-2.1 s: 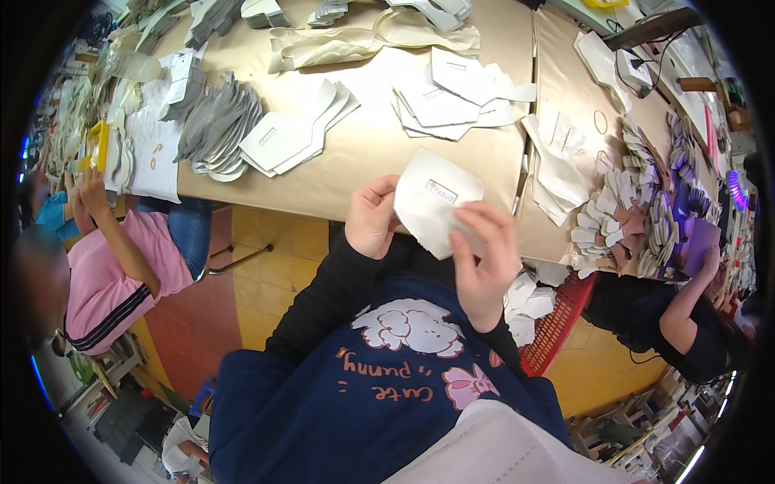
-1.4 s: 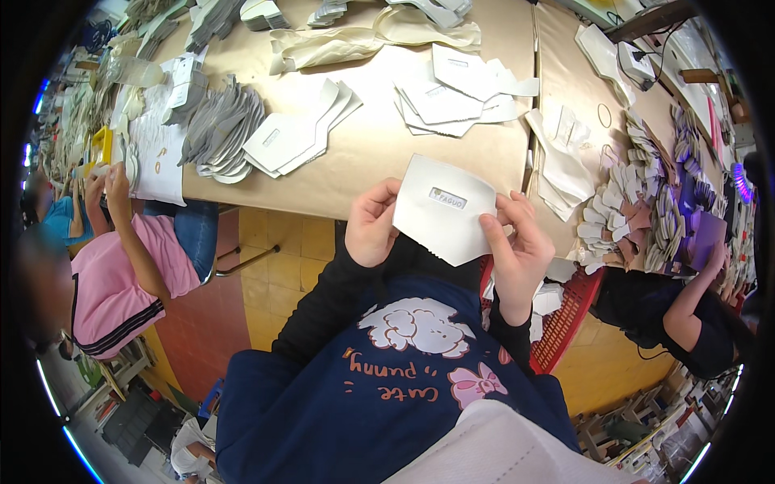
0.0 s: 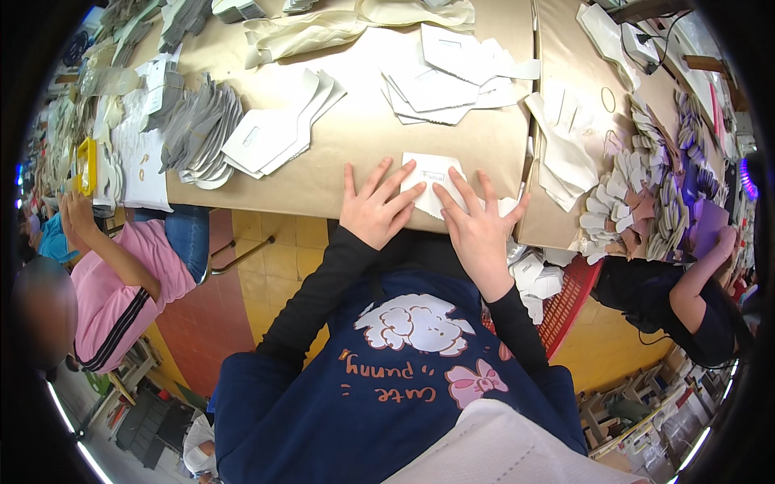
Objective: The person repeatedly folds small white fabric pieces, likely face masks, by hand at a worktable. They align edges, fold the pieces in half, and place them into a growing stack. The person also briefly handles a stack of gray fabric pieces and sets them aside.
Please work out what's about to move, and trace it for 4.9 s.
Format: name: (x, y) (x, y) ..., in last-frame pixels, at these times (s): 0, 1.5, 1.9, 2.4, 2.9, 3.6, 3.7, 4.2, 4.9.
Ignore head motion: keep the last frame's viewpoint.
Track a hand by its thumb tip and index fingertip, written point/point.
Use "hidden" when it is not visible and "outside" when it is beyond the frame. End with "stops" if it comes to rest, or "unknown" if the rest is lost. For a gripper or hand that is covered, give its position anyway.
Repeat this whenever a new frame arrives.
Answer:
white fabric piece with logo label: (432, 183) (358, 176) (268, 147) stops
white fabric piece with slot window: (457, 54) (454, 50) (421, 175) (418, 180) (418, 178) (416, 178) (417, 178) (444, 197) (439, 203)
left hand: (407, 205)/(422, 184) (325, 180)/(315, 165) (339, 191)/(335, 173) (393, 207)/(413, 185) (393, 208)/(414, 184) (392, 199)/(378, 162) (385, 192)/(365, 156) (424, 223)/(432, 205) (408, 222)/(407, 219)
right hand: (451, 212)/(438, 187) (453, 71)/(453, 61) (430, 199)/(432, 192) (432, 215)/(430, 185) (431, 211)/(428, 182) (431, 211)/(428, 183) (431, 210)/(429, 183) (446, 212)/(443, 203) (432, 231)/(429, 223)

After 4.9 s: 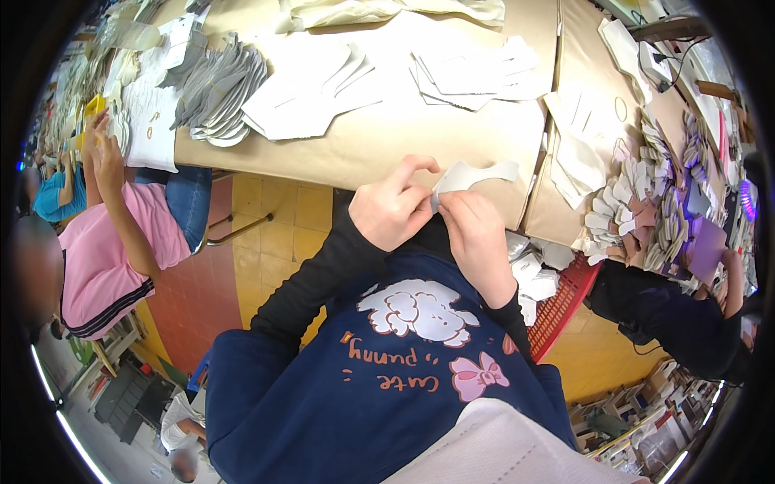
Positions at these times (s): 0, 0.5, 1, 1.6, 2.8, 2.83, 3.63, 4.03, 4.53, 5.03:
white fabric piece with slot window: (458, 181) (484, 209) (491, 179) stops
small white rectangular backing patch: hidden (441, 182) (425, 181) (449, 189) (448, 185) (448, 187) (436, 171) stops
small white printed logo label: hidden (439, 188) (425, 182) (442, 202) (535, 231) (533, 232) (462, 201) (452, 210) (447, 210) (435, 195)
left hand: (423, 199)/(422, 196) (406, 176)/(412, 178) (395, 169)/(402, 173) (428, 201)/(434, 199) (436, 179)/(436, 180) (434, 180)/(433, 174) (409, 202)/(418, 171) (429, 205)/(442, 173) (438, 231)/(440, 211) (416, 194)/(420, 186)
right hand: (445, 210)/(444, 201) (536, 225)/(529, 217) (488, 204)/(492, 188) (446, 206)/(454, 209) (541, 242)/(542, 253) (537, 242)/(539, 251) (465, 218)/(469, 219) (459, 229)/(468, 230) (450, 220)/(457, 221) (447, 202)/(441, 201)

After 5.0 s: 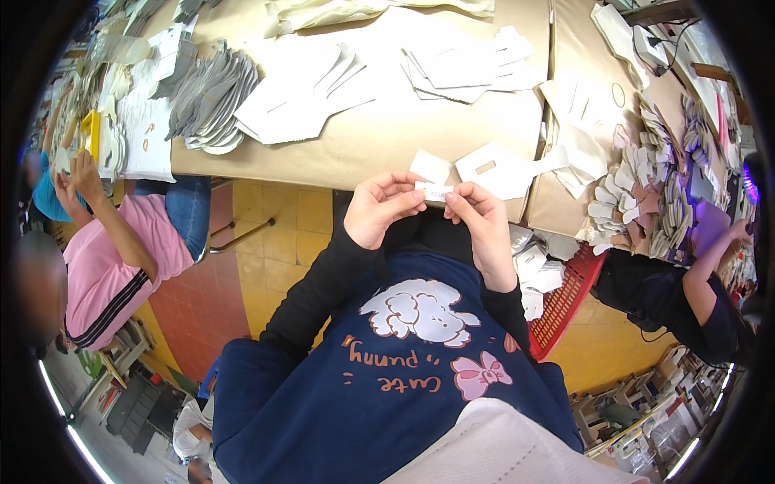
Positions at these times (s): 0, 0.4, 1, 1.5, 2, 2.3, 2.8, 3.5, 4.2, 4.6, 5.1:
small white printed logo label: (435, 191) (437, 192) (434, 191) (434, 194) (434, 194) (429, 181) (430, 173) (432, 173) (433, 172) (429, 179) (431, 179)
left hand: (415, 192)/(419, 183) (418, 193)/(413, 163) (413, 188)/(393, 154) (418, 193)/(404, 154) (419, 192)/(405, 154) (415, 174)/(403, 133) (419, 159)/(412, 125) (417, 162)/(418, 134) (418, 165)/(420, 154) (411, 176)/(411, 162) (414, 205)/(418, 184)
right hand: (447, 197)/(441, 197) (448, 194)/(448, 197) (449, 195)/(450, 197) (447, 193)/(446, 195) (448, 193)/(447, 191) (443, 184)/(442, 179) (445, 174)/(447, 182) (443, 174)/(446, 185) (457, 181)/(462, 191) (444, 205)/(447, 180) (442, 204)/(439, 173)

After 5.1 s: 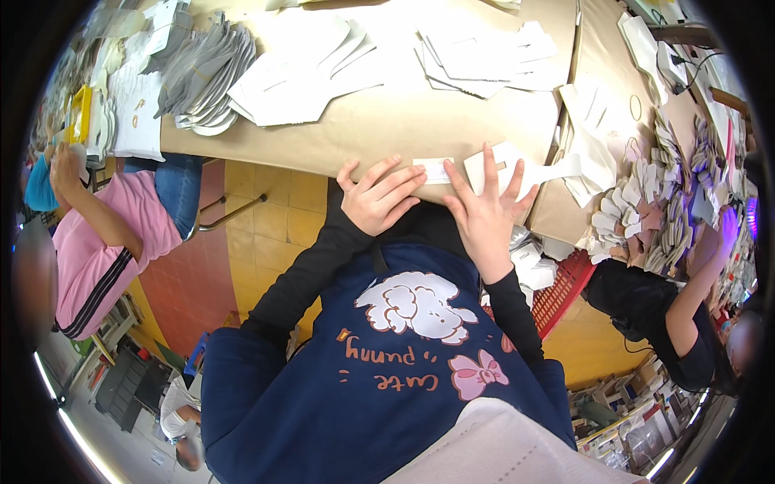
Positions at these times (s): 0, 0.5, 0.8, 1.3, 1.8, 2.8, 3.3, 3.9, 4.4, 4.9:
white fabric piece with slot window: (498, 169) (495, 171) (498, 172) (505, 185) (510, 181) (503, 188) (514, 164) stops
left hand: (413, 197)/(420, 176) (415, 196)/(418, 172) (419, 174)/(415, 152) (424, 174)/(424, 159) (412, 166)/(406, 159) (418, 158)/(418, 148) (418, 177)/(417, 162) (421, 148)/(421, 141) (445, 178)/(437, 173) (436, 173)/(432, 172)
right hand: (443, 199)/(443, 166) (492, 181)/(506, 150) (511, 180)/(531, 151) (529, 191)/(538, 178) (537, 189)/(541, 177) (529, 195)/(535, 181) (453, 199)/(453, 174) (462, 175)/(465, 162) (455, 172)/(456, 175) (451, 173)/(455, 175)

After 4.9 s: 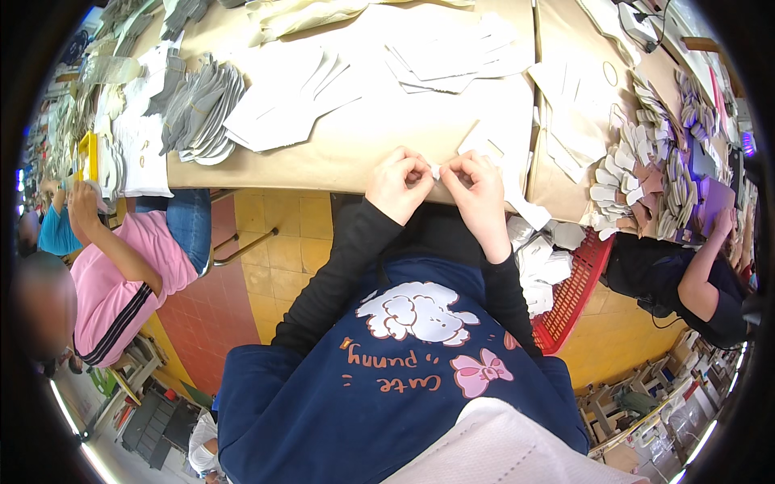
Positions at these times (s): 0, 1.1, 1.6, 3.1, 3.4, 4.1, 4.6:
white fabric piece with slot window: (495, 146) (495, 146) (491, 157) (480, 174) (442, 172) (424, 174) (423, 174)
small white printed logo label: (435, 172) (432, 169) (429, 167) (426, 169) (421, 160) stops
left hand: (428, 175)/(425, 175) (422, 171)/(423, 165) (437, 209)/(438, 172) (411, 168)/(415, 152) (405, 165)/(405, 144) (404, 187)/(404, 178) (403, 188)/(402, 179)
right hand: (442, 172)/(446, 174) (444, 173)/(452, 174) (506, 178)/(512, 170) (513, 180)/(509, 167) (481, 183)/(474, 171) (457, 180)/(457, 174) (456, 180)/(456, 174)

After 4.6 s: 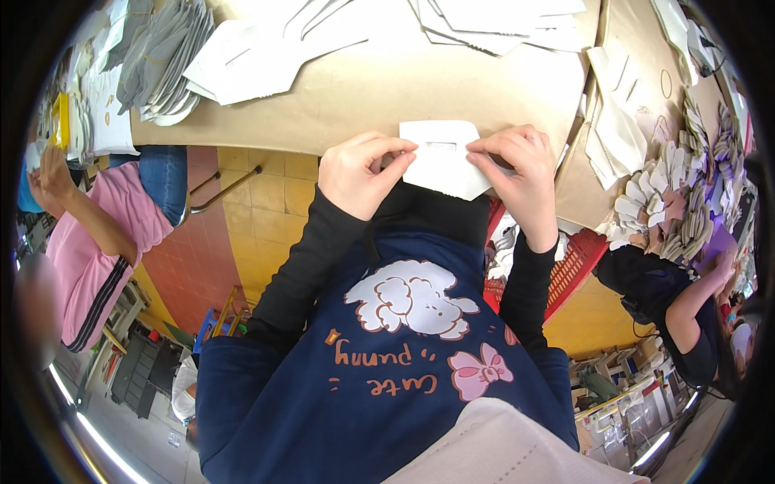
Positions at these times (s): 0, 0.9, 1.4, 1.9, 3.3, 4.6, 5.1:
white fabric piece with slot window: (442, 159) (439, 156) (438, 156) (440, 156) (444, 153) (449, 158) (475, 179)
small white printed logo label: (441, 146) (441, 146) (441, 146) (441, 146) (441, 154) (446, 171) hidden
left hand: (408, 157)/(409, 146) (405, 156)/(407, 144) (405, 156)/(407, 144) (407, 154)/(408, 142) (419, 146)/(410, 146) (424, 163)/(413, 123) (434, 197)/(446, 202)
right hand: (474, 157)/(476, 150) (472, 155)/(474, 146) (471, 155)/(473, 146) (473, 155)/(474, 145) (477, 163)/(463, 152) (474, 169)/(492, 124) (508, 190)/(499, 186)

